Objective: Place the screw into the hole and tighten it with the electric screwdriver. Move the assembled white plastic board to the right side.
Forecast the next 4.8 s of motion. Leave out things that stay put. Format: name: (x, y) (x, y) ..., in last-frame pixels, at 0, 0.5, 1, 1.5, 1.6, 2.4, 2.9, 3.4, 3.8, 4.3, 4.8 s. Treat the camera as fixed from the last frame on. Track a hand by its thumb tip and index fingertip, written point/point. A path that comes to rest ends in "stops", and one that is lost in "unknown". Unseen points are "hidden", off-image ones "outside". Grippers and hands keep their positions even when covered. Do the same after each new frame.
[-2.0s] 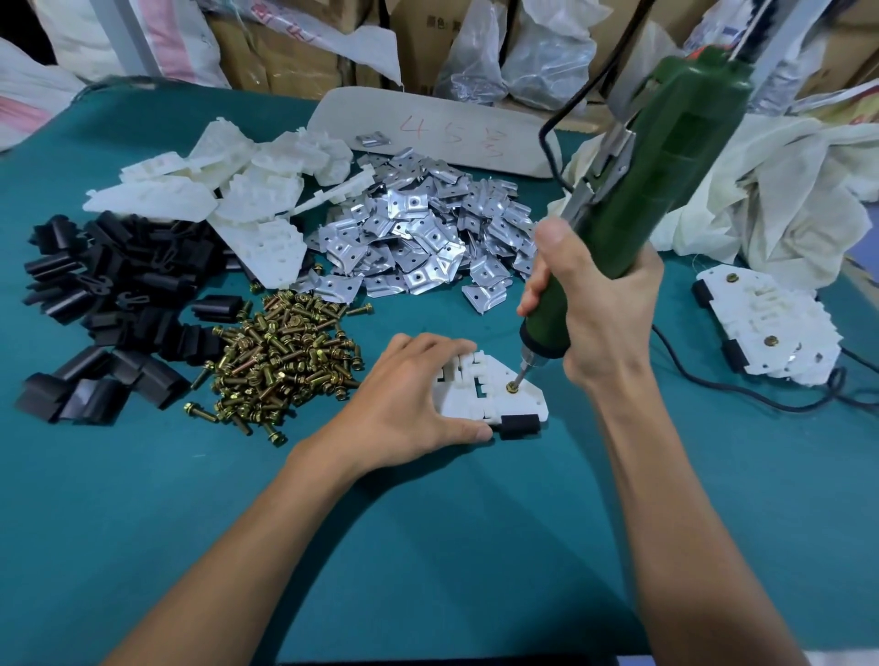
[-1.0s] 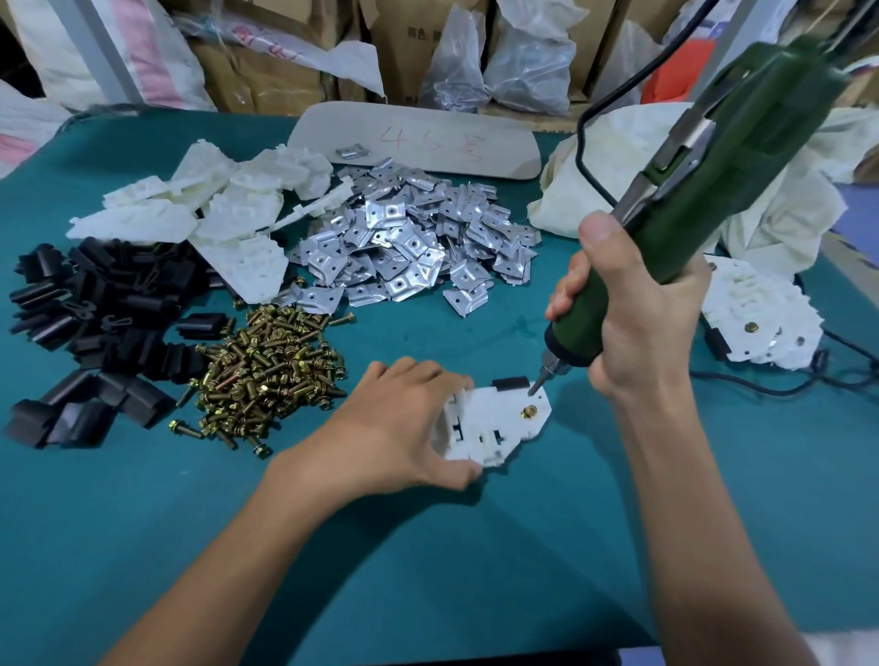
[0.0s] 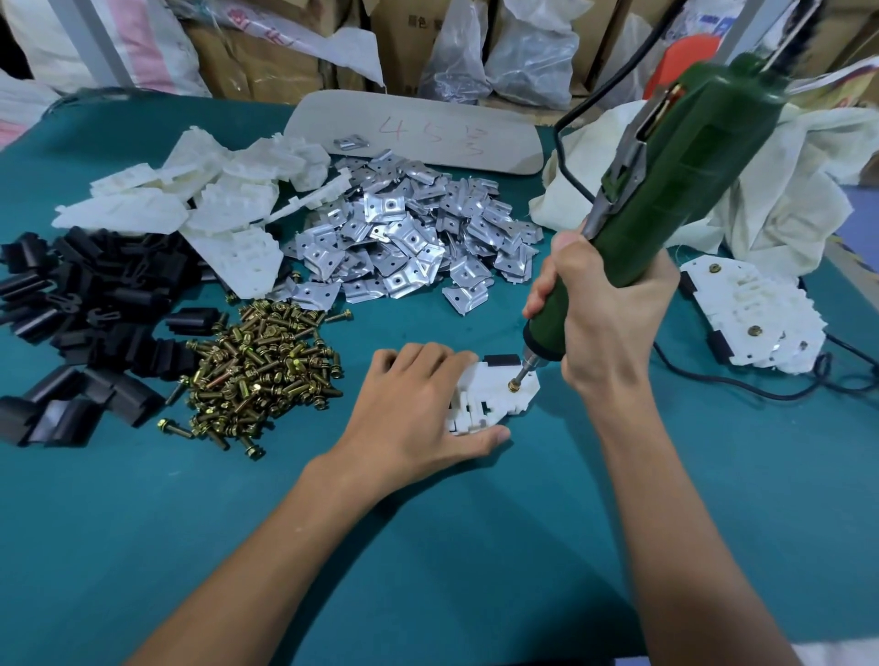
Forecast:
green electric screwdriver: (646, 213) (630, 207) (622, 227) (604, 403) (600, 415) (627, 417) stops
white plastic board with clips and screws: (467, 398) (465, 396) (466, 406) (455, 391) (448, 382) (565, 351) (743, 307) (766, 305) (744, 288) stops
white plastic board: (231, 203) (231, 203) (231, 203) (231, 203) (231, 203) (231, 203) (231, 203) (231, 203) (231, 203) (231, 203) (248, 180)
left hand: (507, 426)/(471, 360) (506, 420)/(471, 358) (501, 435)/(476, 364) (502, 418)/(465, 357) (495, 403)/(461, 353) (426, 310)/(471, 335) (434, 344)/(454, 342) (430, 351)/(451, 346) (446, 357)/(460, 354) (308, 223)/(316, 212) (274, 180)/(262, 181)
right hand: (556, 234)/(553, 257) (541, 230)/(554, 252) (563, 220)/(562, 245) (554, 373)/(585, 383) (555, 382)/(597, 400) (561, 331)/(573, 323) (682, 301)/(699, 276) (719, 313)/(741, 288) (621, 271)/(622, 252) (454, 344)/(449, 337) (456, 342)/(449, 343)

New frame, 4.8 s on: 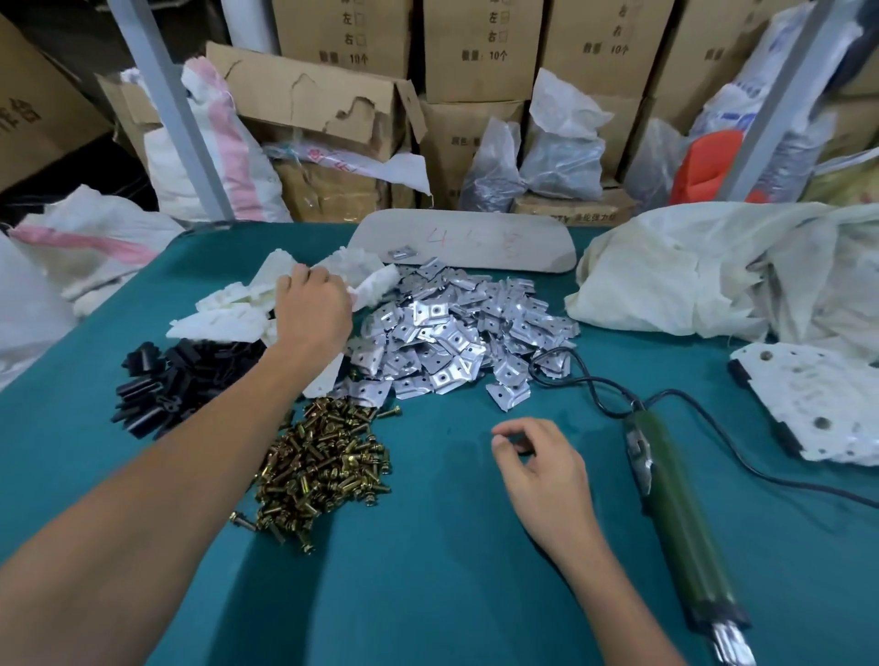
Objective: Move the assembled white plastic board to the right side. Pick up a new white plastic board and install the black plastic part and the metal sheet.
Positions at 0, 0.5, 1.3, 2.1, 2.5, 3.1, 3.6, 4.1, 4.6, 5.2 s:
white plastic board: (319, 295) (432, 325) (510, 467) (481, 509) (473, 509) (467, 506) (467, 508) (467, 509) (465, 510) (471, 517)
black plastic clip: hidden hidden hidden hidden hidden hidden hidden hidden (140, 489) (471, 440)
left hand: (340, 294)/(330, 294) (375, 335)/(393, 345) (492, 530)/(501, 524) (468, 446)/(460, 432) (422, 415)/(431, 409) (254, 361)/(194, 346) (179, 448)/(160, 429) (224, 488)/(201, 445) (165, 492)/(142, 457) (491, 459)/(504, 409)
right hand: (498, 439)/(491, 441) (513, 416)/(503, 420) (543, 394)/(488, 406) (477, 450)/(483, 430) (481, 452)/(486, 438) (488, 439)/(486, 445) (489, 437)/(485, 446) (487, 439)/(482, 449) (487, 437)/(482, 447) (483, 439)/(489, 422)

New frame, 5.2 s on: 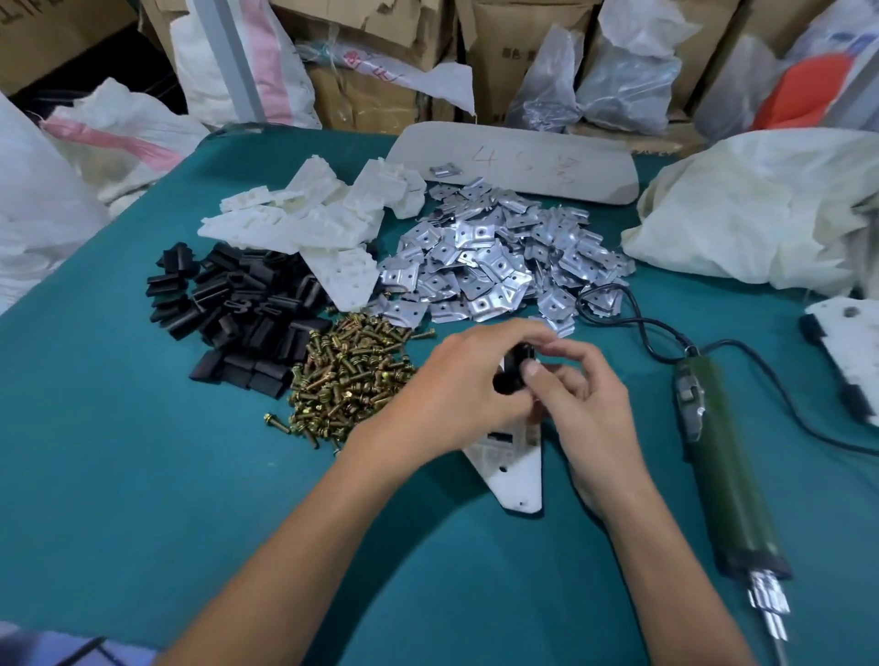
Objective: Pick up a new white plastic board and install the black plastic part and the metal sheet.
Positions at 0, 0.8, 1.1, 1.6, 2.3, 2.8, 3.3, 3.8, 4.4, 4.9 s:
white plastic board: (508, 442) (513, 434) (519, 413) (524, 417) (530, 418) (533, 429) (534, 416) (487, 343) (487, 351) (514, 381)
black plastic clip: (514, 367) (570, 357) (568, 368) (558, 364) (544, 368) (550, 368) (558, 368) (488, 286) (490, 295) (523, 323)
black plastic clip: hidden hidden (422, 390) (422, 390) (429, 389) (501, 368) (610, 345) (539, 371) (530, 386) (547, 421)
left hand: (535, 387)/(555, 337) (547, 398)/(494, 368) (539, 374)/(520, 346) (539, 377)/(528, 336) (448, 420)/(460, 353) (526, 397)/(532, 319) (559, 425)/(506, 387) (485, 323)/(454, 321) (490, 327)/(454, 321) (517, 356)/(481, 347)
right hand: (525, 368)/(534, 351) (572, 360)/(572, 335) (574, 377)/(553, 347) (566, 365)/(554, 340) (555, 363)/(557, 342) (507, 376)/(519, 358) (616, 356)/(619, 333) (547, 383)/(520, 358) (536, 374)/(530, 363) (548, 354)/(550, 359)

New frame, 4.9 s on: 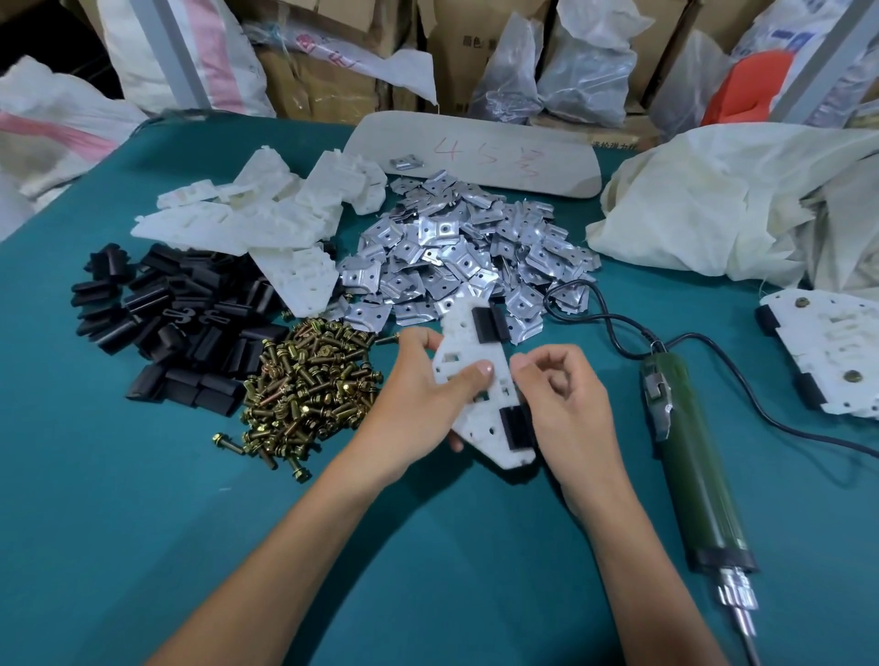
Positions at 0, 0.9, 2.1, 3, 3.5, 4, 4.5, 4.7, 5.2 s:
white plastic board: (482, 387) (490, 433) (491, 431) (484, 440) (484, 439) (487, 439) (495, 415) (492, 413) (497, 422)
black plastic clip: (490, 324) (511, 372) (517, 372) (515, 366) (514, 368) (519, 364) hidden hidden hidden
black plastic clip: (518, 427) (529, 471) (529, 471) (519, 484) (520, 483) (522, 484) (518, 470) (514, 468) (524, 477)
silver metal sheet: hidden hidden (488, 370) (479, 370) (485, 368) (486, 368) (514, 347) stops
left hand: (485, 361)/(448, 352) (498, 325)/(484, 326) (487, 385)/(476, 336) (485, 395)/(478, 345) (487, 390)/(477, 344) (493, 393)/(484, 344) (507, 354)/(482, 396) (505, 356)/(482, 392) (492, 353)/(500, 382)
right hand: (517, 358)/(519, 363) (558, 375)/(543, 353) (536, 375)/(514, 355) (506, 370)/(509, 349) (520, 368)/(511, 350) (511, 367)/(515, 348) (531, 356)/(541, 336) stops

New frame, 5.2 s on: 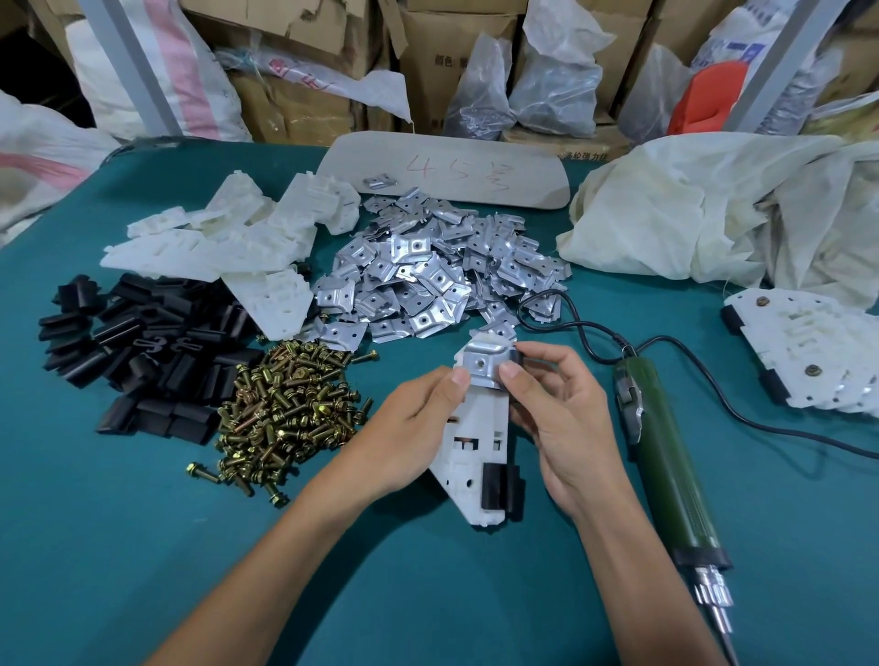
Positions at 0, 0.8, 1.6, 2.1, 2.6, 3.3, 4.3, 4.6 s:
white plastic board: (472, 435) (504, 441) (486, 426) (491, 420) (490, 421) (478, 390) stops
black plastic clip: hidden hidden (510, 372) (511, 373) (510, 375) (511, 333) (506, 334) (502, 342)
black plastic clip: (501, 489) (538, 486) (526, 460) (531, 463) (525, 450) hidden hidden hidden
silver metal sheet: (485, 364) (509, 377) (481, 367) (482, 367) (480, 368) (482, 325) (478, 327) (475, 334)
silver metal sheet: hidden (504, 334) (433, 358) (493, 454) (495, 456) (503, 440) stops
left hand: (463, 367)/(475, 394) (504, 337)/(520, 308) (436, 378)/(428, 341) (497, 472)/(495, 401) (501, 485)/(498, 414) (499, 455)/(484, 386) (491, 462)/(476, 416) (498, 463)/(491, 409)
right hand: (499, 369)/(512, 353) (532, 369)/(537, 356) (537, 405)/(529, 391) (554, 441)/(528, 436) (512, 451)/(517, 436) (526, 433)/(526, 405) (524, 445)/(524, 419) (531, 437)/(524, 416)

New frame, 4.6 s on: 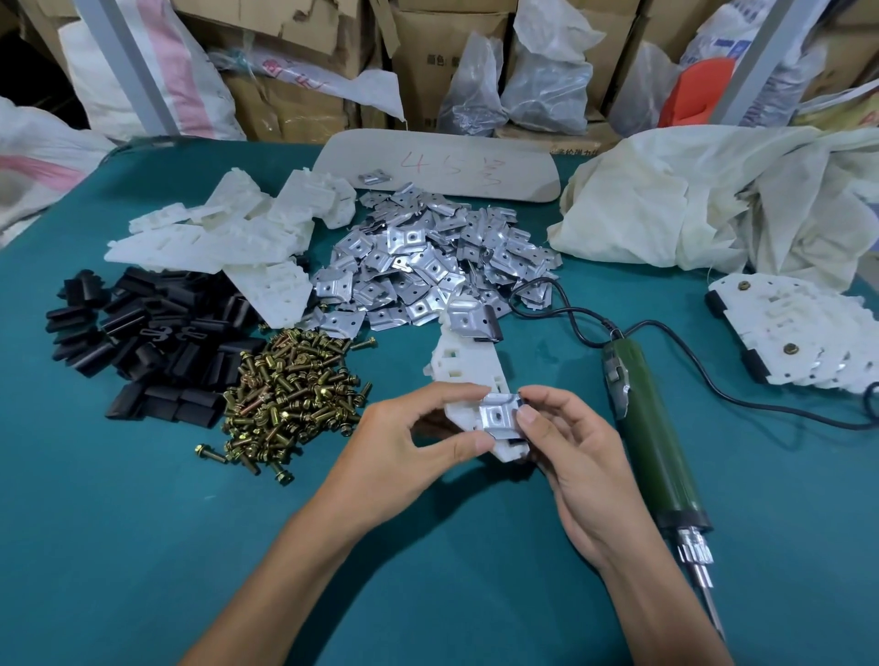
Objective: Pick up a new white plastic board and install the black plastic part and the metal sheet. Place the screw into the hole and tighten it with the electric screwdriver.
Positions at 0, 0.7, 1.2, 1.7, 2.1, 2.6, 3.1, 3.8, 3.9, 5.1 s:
white plastic board: (471, 373) (468, 373) (474, 377) (468, 374) (468, 374) (467, 372) (459, 366) (477, 386) (479, 395) (463, 434)
black plastic clip: (494, 324) (494, 327) (511, 323) (502, 321) (503, 320) (501, 316) (485, 311) (455, 361) (452, 369) (420, 468)
black plastic clip: hidden hidden hidden hidden hidden hidden (512, 402) (534, 403) (533, 406) hidden
silver metal sheet: (470, 319) (469, 321) (483, 319) (474, 317) (475, 316) (473, 313) (456, 308) (433, 352) hidden hidden
silver metal sheet: (500, 416) (497, 416) (496, 428) (491, 429) (488, 426) (488, 425) (478, 408) (512, 390) (516, 397) hidden
left hand: (492, 435)/(485, 387) (485, 423)/(482, 396) (480, 441)/(492, 387) (476, 441)/(486, 394) (498, 449)/(490, 385) (483, 444)/(483, 386) (476, 434)/(473, 378) (442, 414)/(443, 352) (442, 393)/(443, 360) (334, 338)/(329, 332)
right hand: (524, 413)/(517, 394) (518, 417)/(515, 390) (510, 427)/(507, 401) (503, 421)/(502, 396) (501, 417)/(506, 395) (503, 418)/(503, 392) (500, 409)/(505, 371) (505, 431)/(520, 395) (517, 431)/(514, 412) (381, 338)/(385, 341)

